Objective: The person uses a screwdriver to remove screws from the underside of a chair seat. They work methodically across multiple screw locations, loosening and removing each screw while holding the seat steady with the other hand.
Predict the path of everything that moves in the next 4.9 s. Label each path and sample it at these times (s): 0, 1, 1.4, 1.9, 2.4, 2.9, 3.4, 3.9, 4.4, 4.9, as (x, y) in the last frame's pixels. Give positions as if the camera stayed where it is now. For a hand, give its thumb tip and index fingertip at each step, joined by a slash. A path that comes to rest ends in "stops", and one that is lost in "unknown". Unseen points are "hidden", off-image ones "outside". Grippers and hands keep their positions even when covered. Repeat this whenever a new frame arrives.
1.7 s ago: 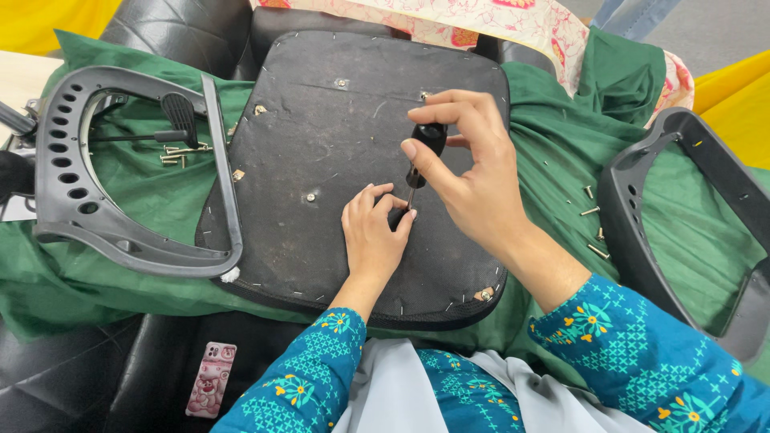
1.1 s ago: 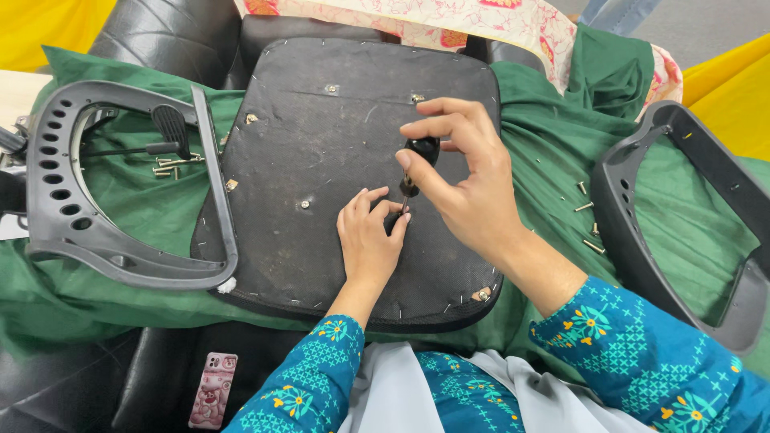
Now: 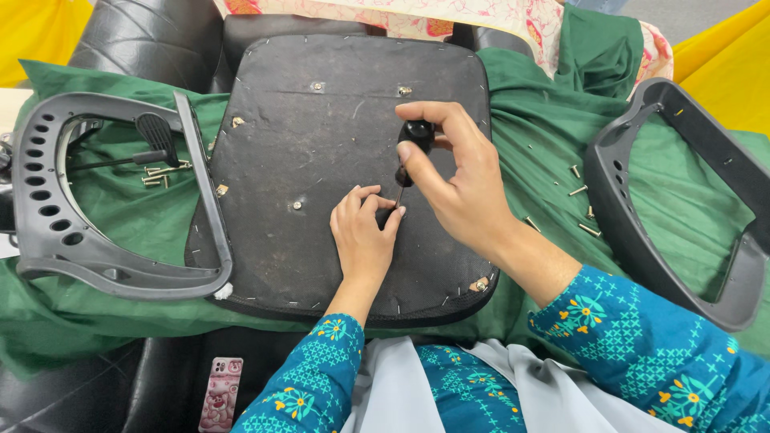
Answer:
black-handled screwdriver: (407, 170) (421, 191) (416, 192) stops
left hand: (401, 210)/(389, 209) (404, 209)/(390, 207) (405, 207)/(389, 211) (396, 218)/(401, 197) (399, 213)/(396, 205) (408, 218)/(394, 212) (398, 219)/(397, 200) (405, 211)/(388, 211) (395, 216)/(397, 202) (411, 211)/(393, 194)
right hand: (403, 151)/(406, 110) (442, 210)/(440, 192) (437, 213)/(433, 195) stops

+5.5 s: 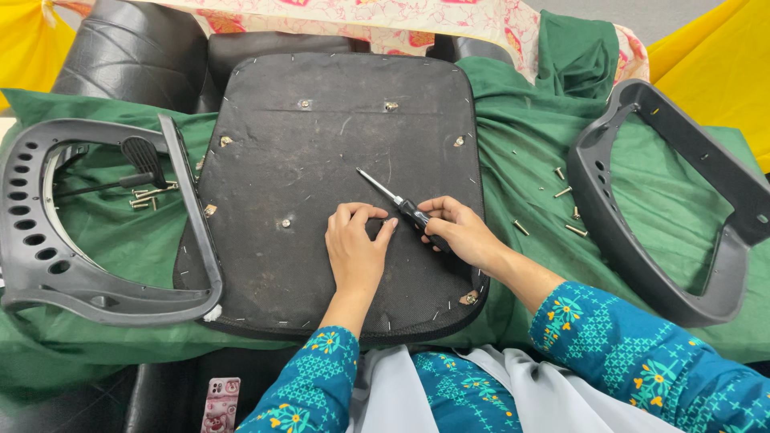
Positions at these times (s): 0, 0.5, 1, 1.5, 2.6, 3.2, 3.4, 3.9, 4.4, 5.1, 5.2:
left hand: (393, 222)/(382, 219) (384, 230)/(378, 212) (396, 219)/(375, 199) (384, 232)/(371, 207) (382, 234)/(367, 208) (398, 220)/(375, 198) (393, 237)/(372, 209) (393, 225)/(365, 200) (391, 236)/(366, 207) (383, 228)/(385, 216) (386, 232)/(387, 219)

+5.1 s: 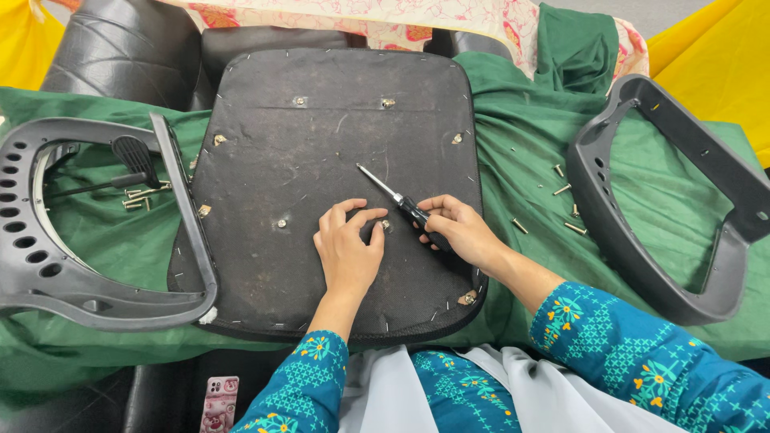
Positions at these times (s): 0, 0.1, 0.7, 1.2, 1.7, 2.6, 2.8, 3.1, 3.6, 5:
black-handled screwdriver: (407, 206) (408, 207) (406, 190) (402, 190) (401, 187) (399, 192) (397, 194) (393, 194) (388, 196) (383, 194)
right hand: (429, 221)/(420, 208) (428, 222)/(420, 207) (399, 199)/(408, 154) (397, 199)/(406, 150) (399, 188)/(408, 126) (399, 192)/(396, 124) (396, 196)/(390, 140) (392, 198)/(383, 140) (388, 201)/(374, 139) (380, 178)/(376, 144)

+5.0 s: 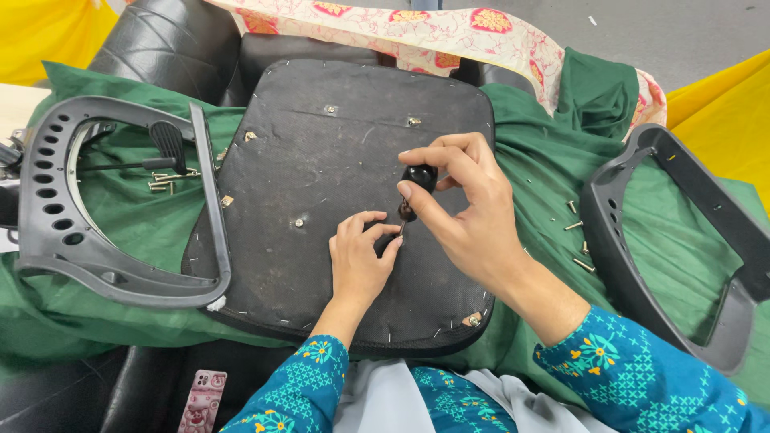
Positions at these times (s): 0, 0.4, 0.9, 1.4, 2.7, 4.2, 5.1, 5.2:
black-handled screwdriver: (410, 203) (412, 205) (422, 212) (419, 212) (416, 210) (420, 210) (432, 222) (435, 219)
right hand: (409, 188)/(410, 156) (403, 192)/(412, 160) (422, 189)/(426, 168) (414, 187)/(422, 139) (416, 193)/(417, 155) (426, 195)/(434, 168) (417, 210)/(434, 169) (413, 219)/(430, 187)

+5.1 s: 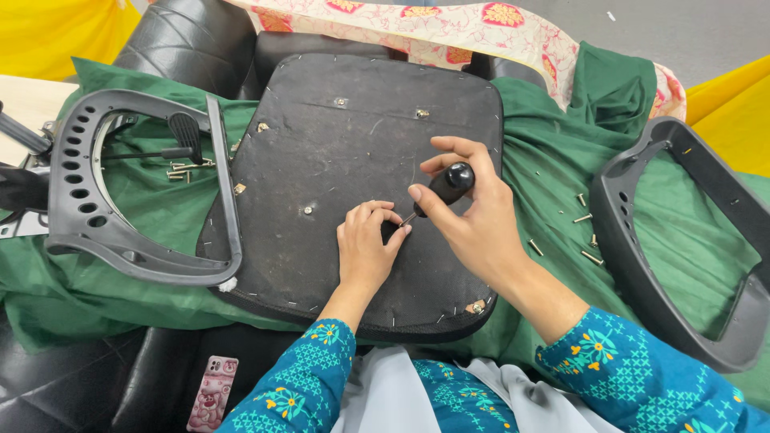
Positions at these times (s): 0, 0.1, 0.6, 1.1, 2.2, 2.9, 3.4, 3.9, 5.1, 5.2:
black-handled screwdriver: (431, 202) (434, 200) (454, 171) (432, 208) (435, 209) (452, 216) (473, 218) (555, 197) (469, 198) (433, 203)
silver screw: (403, 225) (404, 223) (405, 222) (403, 224) (394, 225) (432, 224) hidden hidden hidden hidden
left hand: (407, 230)/(397, 224) (407, 228)/(397, 222) (406, 227)/(404, 219) (408, 227)/(397, 222) (391, 216)/(387, 211) (430, 242)/(429, 236) (453, 238)/(445, 226) (440, 229)/(424, 199) (405, 233)/(357, 199) (380, 227)/(327, 197)
right hand: (416, 189)/(433, 150) (413, 200)/(429, 169) (465, 191)/(474, 173) (440, 244)/(437, 232) (441, 238)/(441, 233) (443, 228)/(439, 229) (453, 226)/(458, 231) (532, 203)/(543, 208) (470, 221)/(468, 182) (448, 231)/(437, 185)

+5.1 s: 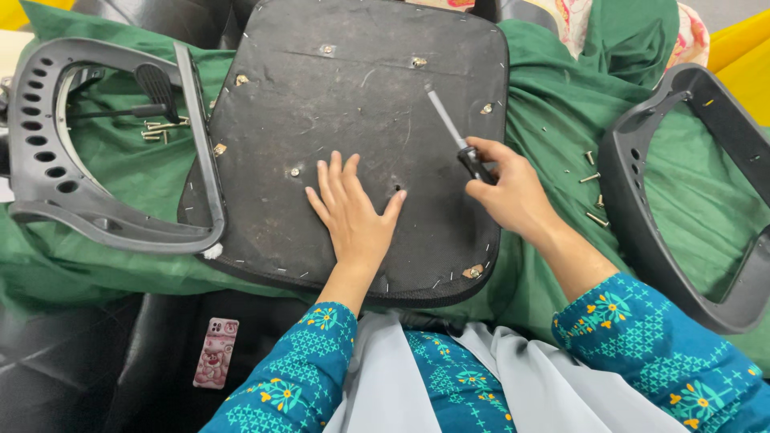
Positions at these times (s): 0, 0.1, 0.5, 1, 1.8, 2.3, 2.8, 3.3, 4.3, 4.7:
black-handled screwdriver: (469, 158) (432, 163) (348, 161) (301, 135) (282, 135) (283, 133) (280, 133) (282, 132) (265, 131) (285, 128)
silver screw: (295, 172) (295, 172) (299, 171) (276, 166) (269, 166) (270, 166) (270, 167) (274, 164) stops
left hand: (401, 196)/(349, 159) (375, 189)/(317, 157) (307, 172)/(294, 167) (304, 168)/(299, 162) (306, 169)/(302, 167) stops
right hand: (470, 183)/(469, 140) (446, 194)/(436, 144) (362, 166)/(356, 115) (306, 132)/(286, 83) (284, 129)/(260, 86) (284, 126)/(261, 85) (281, 129)/(256, 88) (283, 129)/(256, 88) (258, 127)/(260, 86) (263, 97)/(278, 53)

